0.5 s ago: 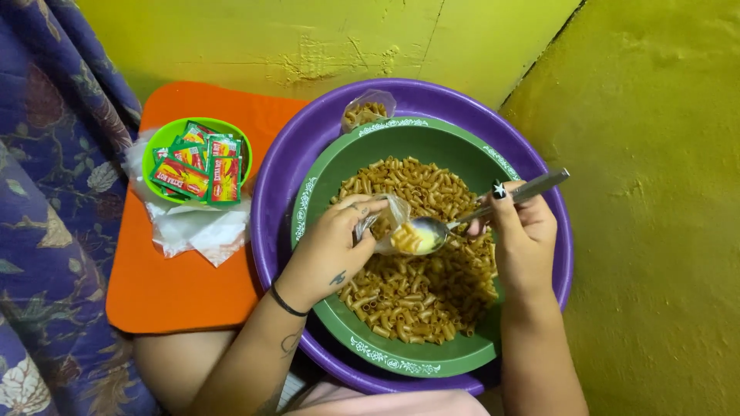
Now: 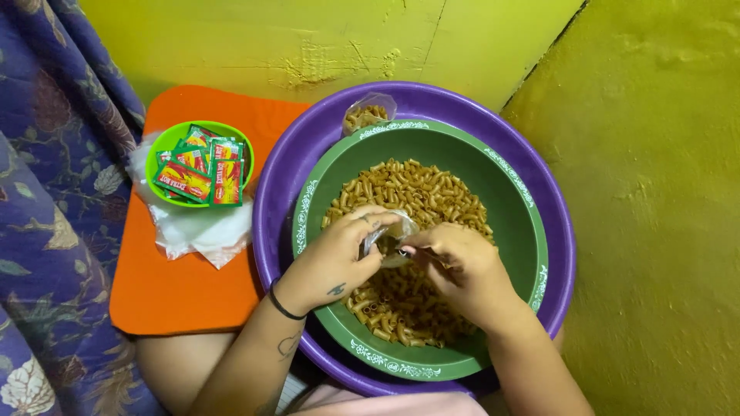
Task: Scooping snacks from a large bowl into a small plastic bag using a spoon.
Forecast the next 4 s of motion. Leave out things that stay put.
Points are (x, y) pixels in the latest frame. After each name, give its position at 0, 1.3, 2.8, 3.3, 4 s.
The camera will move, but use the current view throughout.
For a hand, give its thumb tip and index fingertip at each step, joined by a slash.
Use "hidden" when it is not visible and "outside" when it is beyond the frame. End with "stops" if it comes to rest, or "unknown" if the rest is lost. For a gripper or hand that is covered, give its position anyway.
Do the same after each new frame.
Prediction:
metal spoon: (414, 251) (392, 204) (438, 227) (447, 224) (449, 235)
small clear plastic bag: (390, 239) (400, 247) (400, 218) (390, 239) (390, 240)
left hand: (375, 248)/(400, 218) (381, 242)/(390, 233) (372, 223)/(391, 222) (376, 239)/(392, 213) (364, 243)/(394, 222)
right hand: (414, 249)/(405, 245) (430, 217)/(426, 203) (480, 233)/(442, 191) (429, 220)/(421, 222) (478, 228)/(451, 242)

